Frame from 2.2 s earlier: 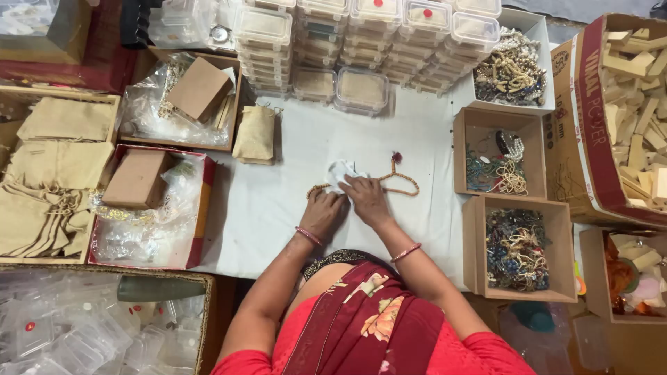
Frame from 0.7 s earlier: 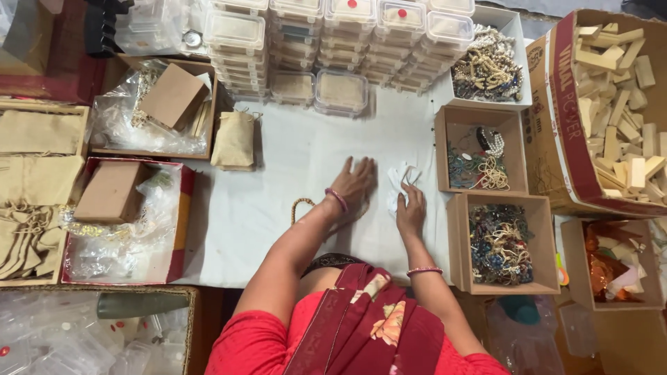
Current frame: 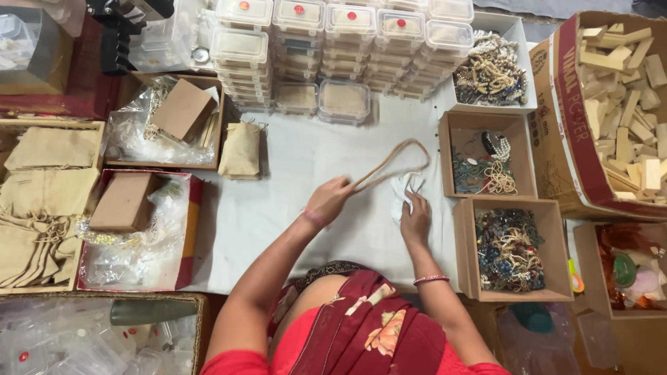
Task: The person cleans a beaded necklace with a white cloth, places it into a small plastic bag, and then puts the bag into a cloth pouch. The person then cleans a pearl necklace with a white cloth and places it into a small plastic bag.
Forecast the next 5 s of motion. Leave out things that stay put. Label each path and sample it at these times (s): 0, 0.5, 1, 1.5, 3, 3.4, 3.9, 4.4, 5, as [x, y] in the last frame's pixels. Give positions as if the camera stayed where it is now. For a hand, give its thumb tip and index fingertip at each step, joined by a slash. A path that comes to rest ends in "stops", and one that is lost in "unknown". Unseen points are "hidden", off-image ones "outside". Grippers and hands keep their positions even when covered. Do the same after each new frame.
tan beaded necklace with red tassel: [386, 165] [338, 193] [354, 186] [345, 193] [349, 173] [345, 179] [330, 174] [346, 213] [344, 219]
white cloth: [404, 192] [353, 178] [297, 189] [407, 161] [425, 188] stops
left hand: [350, 190]/[352, 190] [288, 214]/[290, 210] [288, 212]/[285, 208] [290, 213]/[289, 208] [342, 185]/[344, 176] [328, 172]/[329, 181] [322, 160]/[333, 167] [329, 180]/[341, 187] [331, 181]/[340, 187]
right hand: [406, 203]/[406, 191] [364, 193]/[351, 181] [321, 205]/[298, 193] [409, 179]/[400, 159] [348, 175]/[344, 169] [350, 180]/[348, 173] [346, 177]/[346, 178] [339, 182]/[343, 180] [347, 174]/[348, 178]

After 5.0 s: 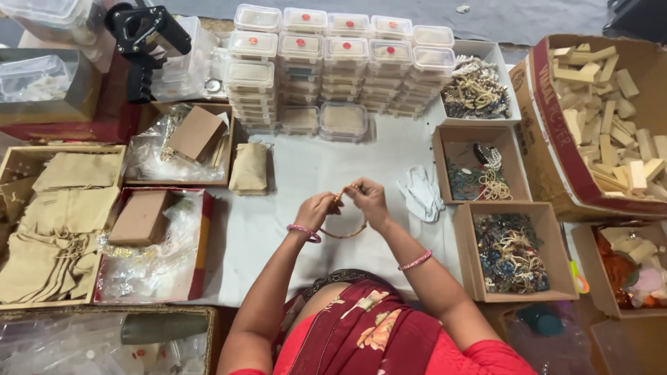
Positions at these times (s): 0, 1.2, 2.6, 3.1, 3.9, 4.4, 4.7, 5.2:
tan beaded necklace with red tassel: [346, 231] [346, 203] [337, 192] [340, 186] [341, 194] [340, 189] [337, 191] [334, 197]
left hand: [332, 195]/[341, 201] [344, 200]/[344, 207] [345, 199]/[340, 194] [343, 200]/[340, 190] [351, 208]/[338, 200] [340, 201]/[336, 199] [335, 198]/[331, 198] [337, 196]/[334, 177]
right hand: [346, 188]/[348, 191] [349, 186]/[349, 185] [348, 191]/[346, 186] [341, 199]/[348, 178] [354, 194]/[344, 185] [356, 190]/[346, 180] [354, 191]/[342, 184] [357, 189]/[342, 186]

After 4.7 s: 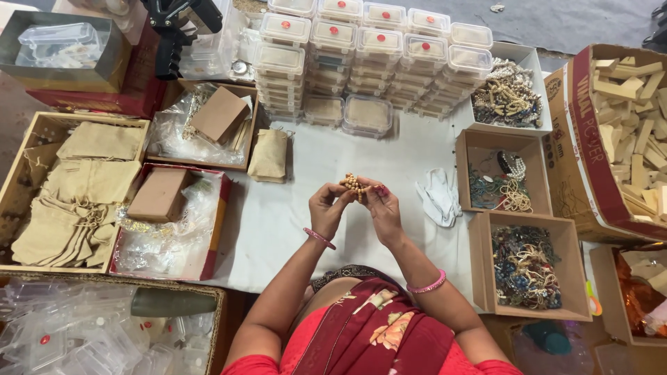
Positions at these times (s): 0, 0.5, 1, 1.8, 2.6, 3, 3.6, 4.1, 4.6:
tan beaded necklace with red tassel: [354, 186] [351, 192] [348, 189] [353, 189] [357, 193] [375, 204] [370, 208] stops
small plastic bag with greenish trinkets: [201, 191] [201, 191] [201, 191] [201, 191] [201, 191] [201, 191] [201, 191] [196, 186] [190, 177]
left hand: [351, 193]/[347, 192] [354, 192]/[353, 171] [339, 188]/[348, 173] [342, 188]/[342, 168] [348, 199]/[329, 176] [217, 210]/[212, 204] [195, 205]/[198, 189] [177, 175]/[167, 173] [207, 182]/[202, 168]
right hand: [372, 188]/[360, 179] [376, 187]/[360, 181] [358, 202]/[352, 182] [360, 195]/[360, 177] [362, 199]/[362, 181] [380, 199]/[378, 189] [376, 206]/[374, 192] stops

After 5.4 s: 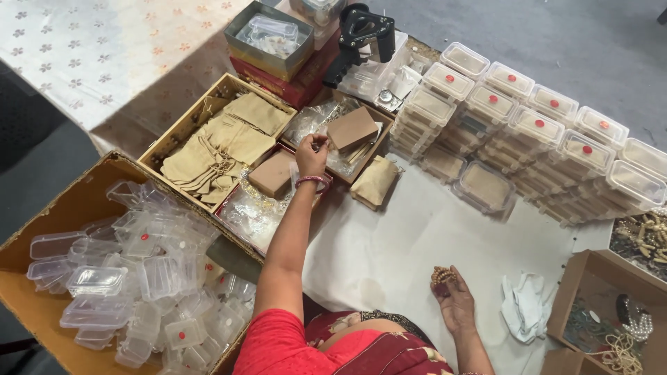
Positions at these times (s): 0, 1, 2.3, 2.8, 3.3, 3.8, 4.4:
clear plastic bag: hidden hidden hidden hidden hidden [288, 118] [307, 103]
small plastic bag with greenish trinkets: [319, 145] [297, 183] stops
brown rectangular block: [351, 128] [351, 128] [351, 127] [351, 128] [341, 138] stops
left hand: [326, 142]/[325, 139] [391, 199]/[392, 194] [346, 126]/[328, 138] [341, 127]/[319, 126] [314, 122]/[305, 113] [304, 126]/[301, 111] [309, 106]/[305, 101]

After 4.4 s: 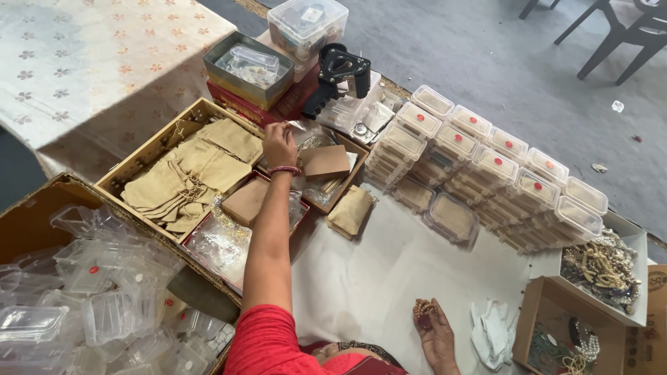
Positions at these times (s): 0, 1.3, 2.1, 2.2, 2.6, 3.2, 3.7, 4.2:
tan beaded necklace with red tassel: [422, 309] [409, 318] [410, 309] [412, 306] [410, 314] hidden hidden hidden
clear plastic bag: [291, 128] [380, 261] [393, 269] [393, 273] [385, 280] [387, 292] [400, 284] [435, 309]
left hand: [292, 132]/[288, 126] [386, 280]/[397, 271] [396, 292]/[399, 283] [399, 296]/[402, 290] [408, 287]/[406, 285] [427, 308]/[424, 301] [433, 316]/[436, 310] [434, 329]/[440, 313]
right hand: [432, 312]/[432, 298] [416, 320]/[417, 305] [417, 311]/[416, 296] [417, 308]/[417, 293] [405, 311]/[404, 299] [421, 304]/[416, 294] [426, 308]/[423, 292] [432, 302]/[428, 286]

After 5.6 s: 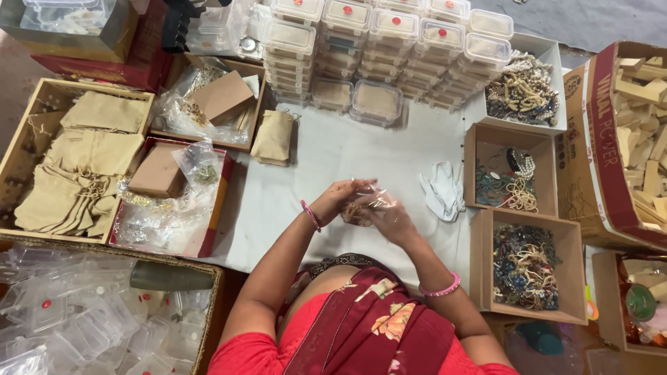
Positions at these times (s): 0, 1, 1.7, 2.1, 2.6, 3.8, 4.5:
tan beaded necklace with red tassel: [356, 210] [355, 208] [338, 190] [354, 199] [361, 203] [364, 188] [386, 195]
clear plastic bag: [373, 205] [368, 204] [365, 191] [376, 200] [383, 200] [392, 179] [401, 178]
left hand: [357, 182]/[373, 186] [362, 207]/[371, 195] [349, 184]/[352, 172] [363, 195]/[365, 188] [367, 199]/[365, 191] [355, 180]/[360, 178] [380, 201]/[378, 192]
right hand: [364, 212]/[360, 201] [368, 219]/[360, 205] [379, 200]/[391, 170] [392, 195]/[396, 185] [394, 197]/[393, 185] [408, 195]/[408, 167] [396, 186]/[390, 178]

